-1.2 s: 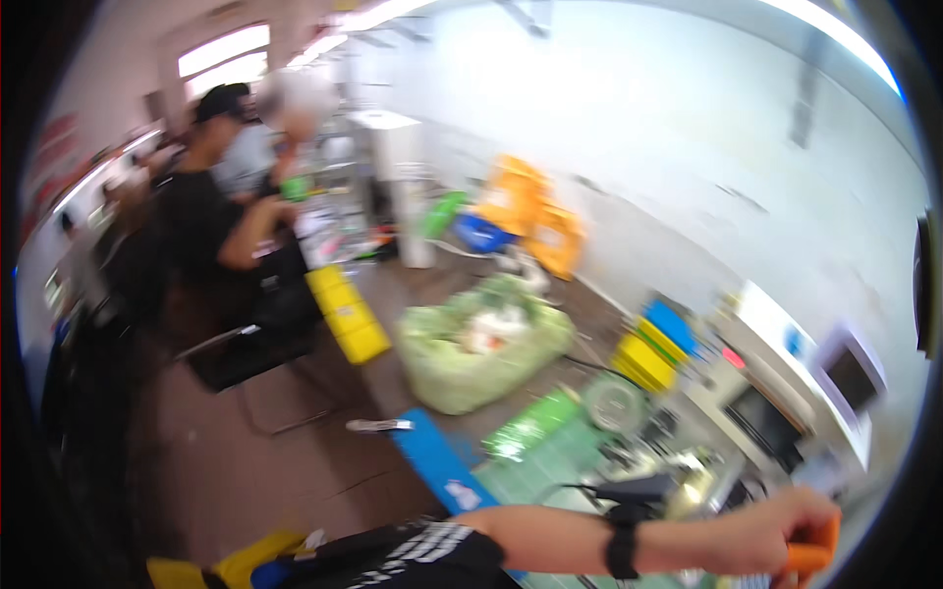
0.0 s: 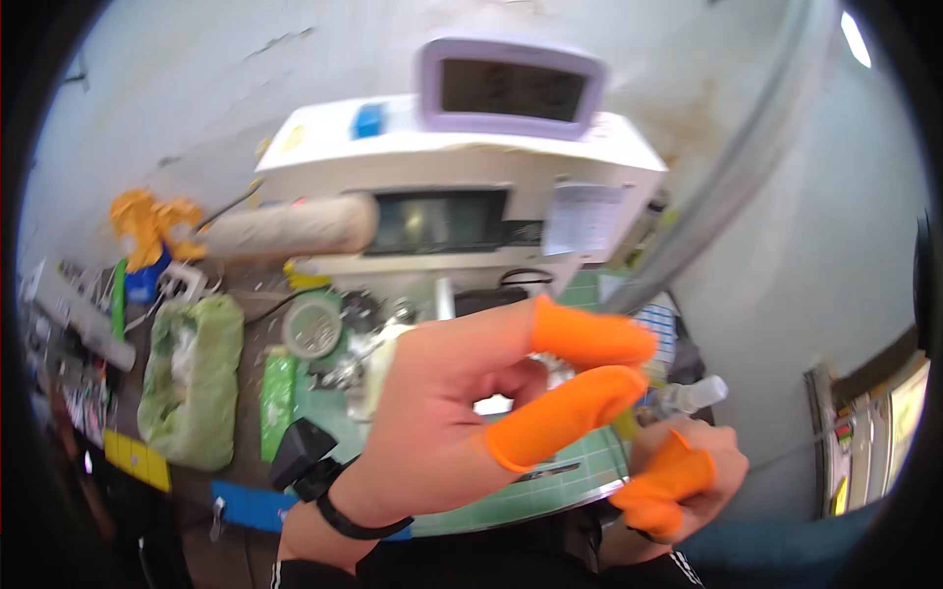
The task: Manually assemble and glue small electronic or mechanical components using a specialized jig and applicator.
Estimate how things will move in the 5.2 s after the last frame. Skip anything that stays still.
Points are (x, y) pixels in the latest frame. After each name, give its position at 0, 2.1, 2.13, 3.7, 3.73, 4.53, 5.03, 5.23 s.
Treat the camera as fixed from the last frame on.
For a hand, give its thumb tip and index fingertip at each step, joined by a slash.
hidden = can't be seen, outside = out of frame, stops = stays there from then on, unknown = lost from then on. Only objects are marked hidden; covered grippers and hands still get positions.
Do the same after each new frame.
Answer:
left hand: (612, 393)/(608, 330) (317, 329)/(315, 318) (317, 330)/(316, 318) (323, 299)/(323, 289) (323, 299)/(323, 289) (380, 452)/(379, 443) (367, 484)/(367, 475) (381, 484)/(383, 473)
right hand: (601, 516)/(617, 493) (467, 557)/(457, 536) (466, 557)/(456, 536) (451, 539)/(447, 521) (451, 539)/(446, 521) (420, 507)/(415, 492) (388, 473)/(386, 463) (394, 478)/(395, 467)

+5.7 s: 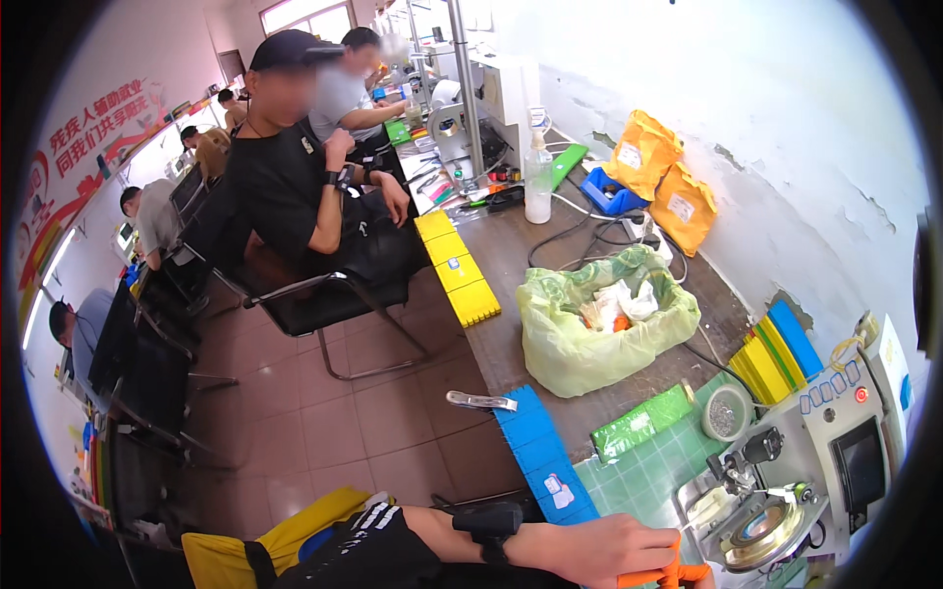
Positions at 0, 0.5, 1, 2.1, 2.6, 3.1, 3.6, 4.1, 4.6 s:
small metal component: hidden hidden hidden hidden (762, 452) (742, 478) (742, 488) stops
left hand: (656, 583)/(662, 572) (660, 587)/(665, 574) (657, 579)/(665, 565) (649, 561)/(662, 558) (728, 476)/(745, 469) (727, 472)/(741, 465) (732, 482)/(741, 473) (724, 479)/(742, 472) (722, 482)/(747, 473)
right hand: (671, 579)/(675, 572) (675, 585)/(677, 579) (672, 583)/(673, 581) outside (702, 517)/(710, 505) (736, 487)/(738, 478) (727, 499)/(728, 493) (725, 491)/(732, 485) (728, 492)/(735, 487)

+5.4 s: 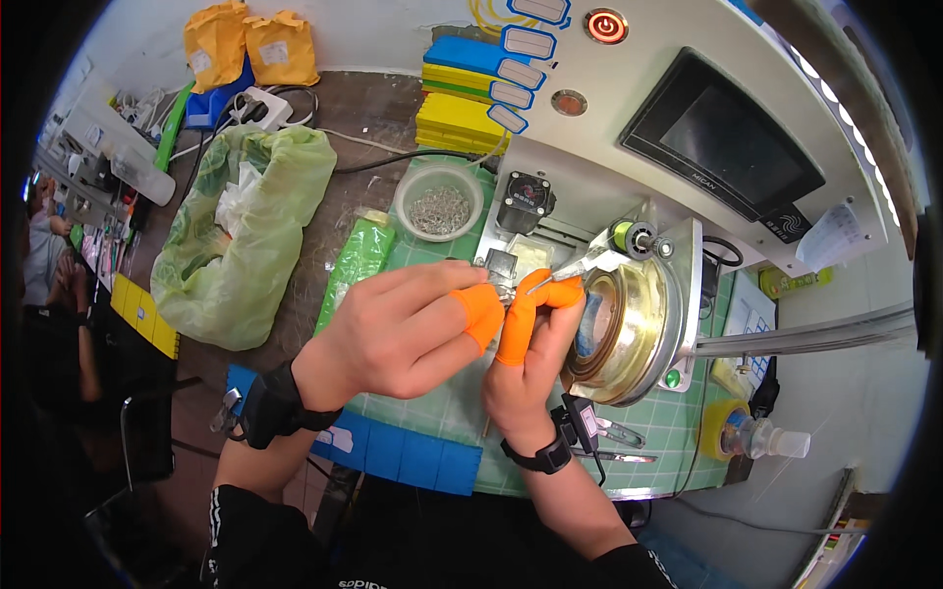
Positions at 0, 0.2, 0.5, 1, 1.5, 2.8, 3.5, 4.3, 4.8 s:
left hand: (469, 329)/(473, 321) (458, 328)/(472, 316) (453, 330)/(474, 314) (483, 329)/(495, 308) (435, 320)/(446, 300) (656, 572)/(671, 461) (605, 529)/(628, 523) (452, 503)/(452, 497) (552, 507)/(551, 494)
right hand: (512, 302)/(521, 292) (511, 303)/(520, 294) (509, 298)/(518, 292) (539, 299)/(537, 283) (540, 284)/(534, 275) outside (721, 551)/(724, 530) unknown

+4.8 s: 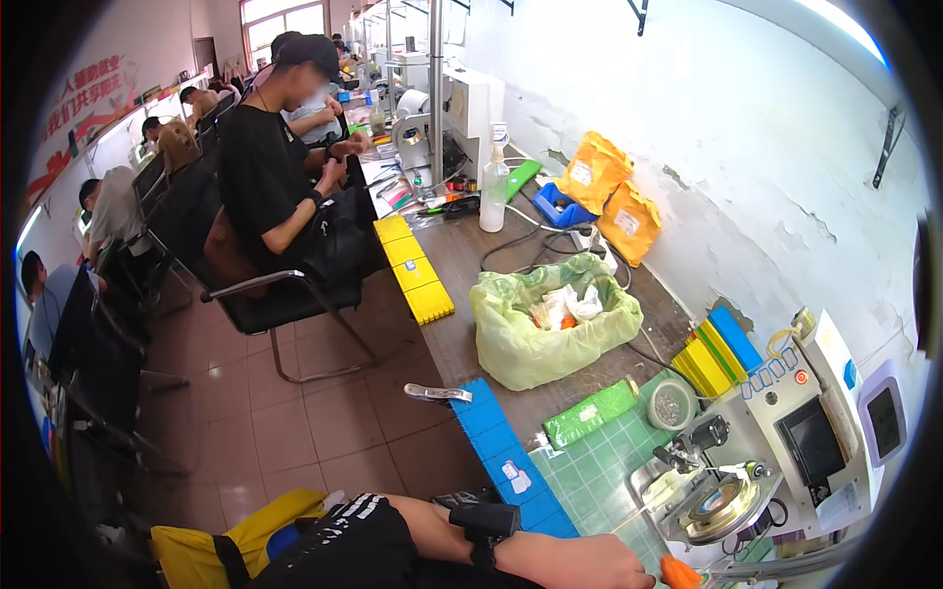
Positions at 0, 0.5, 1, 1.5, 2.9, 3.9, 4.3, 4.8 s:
left hand: outside/(620, 587) (630, 586)/(631, 580) (614, 537)/(622, 527) (696, 462)/(713, 456) (687, 540)/(686, 532) (646, 438)/(671, 435) (646, 432)/(669, 428) (634, 447)/(643, 441)
right hand: outside/(673, 567) outside/(645, 570) outside/(677, 585) (714, 536)/(713, 531) (731, 531)/(730, 526) (716, 536)/(725, 536) (714, 540)/(723, 540) (710, 548)/(719, 545)

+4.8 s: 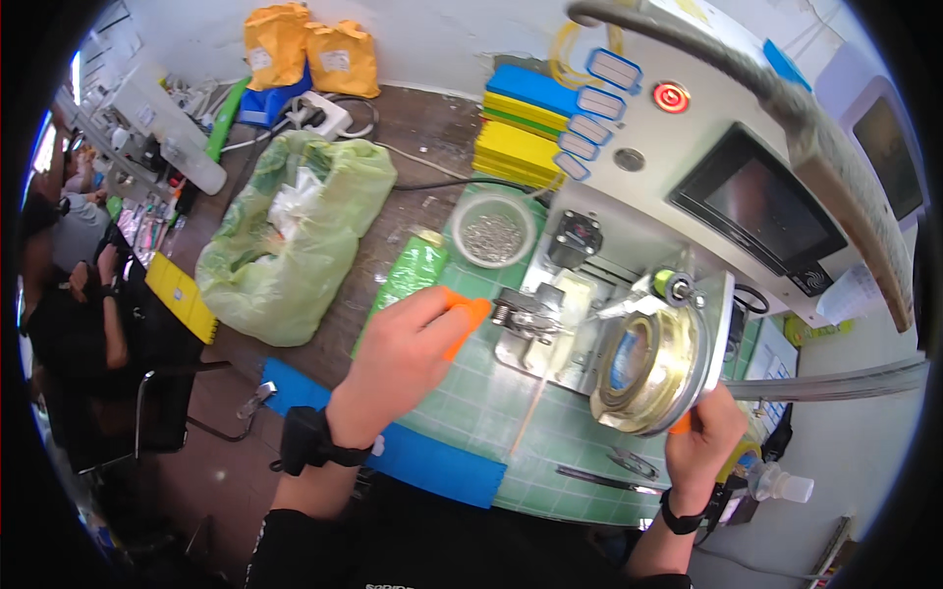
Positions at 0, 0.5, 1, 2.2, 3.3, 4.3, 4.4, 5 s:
left hand: (467, 328)/(469, 316) (447, 299)/(455, 279) (427, 281)/(437, 262) (337, 532)/(325, 518) outside/(382, 504) (677, 289)/(689, 251) (674, 294)/(689, 255) (541, 343)/(545, 326)
right hand: (677, 395)/(687, 391) (731, 435)/(747, 423) (751, 422)/(764, 426) (583, 564)/(575, 551) (501, 473)/(520, 419) (581, 315)/(581, 303) (581, 314)/(581, 303) (570, 326)/(568, 310)

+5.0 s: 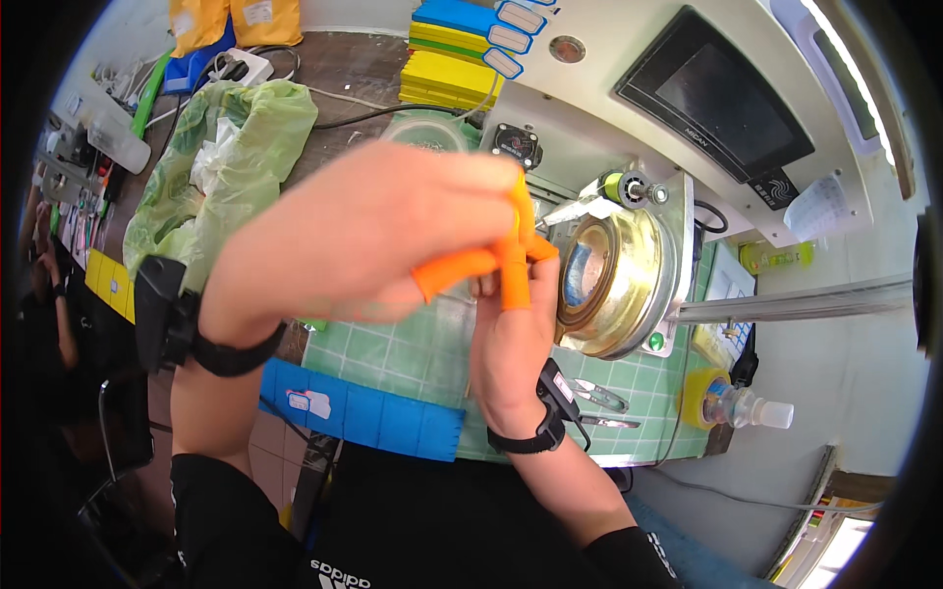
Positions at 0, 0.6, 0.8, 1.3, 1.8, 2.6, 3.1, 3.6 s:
thin wooden applicator stick: (471, 384) (471, 384) (471, 384) (471, 384) (487, 322) (543, 342) (544, 344) (499, 324)
left hand: (485, 264)/(486, 244) (506, 238)/(524, 208) (507, 219)/(531, 204) (435, 416)/(451, 404) (449, 380)/(460, 368) (450, 369)/(456, 359) (446, 370)/(449, 365) (450, 371)/(451, 367)
right hand: (515, 249)/(510, 233) (516, 224)/(514, 211) (514, 205)/(524, 174) (464, 403)/(471, 383) (481, 380)/(473, 364) (546, 400)/(553, 362) (553, 432)/(559, 392) (488, 390)/(501, 340)

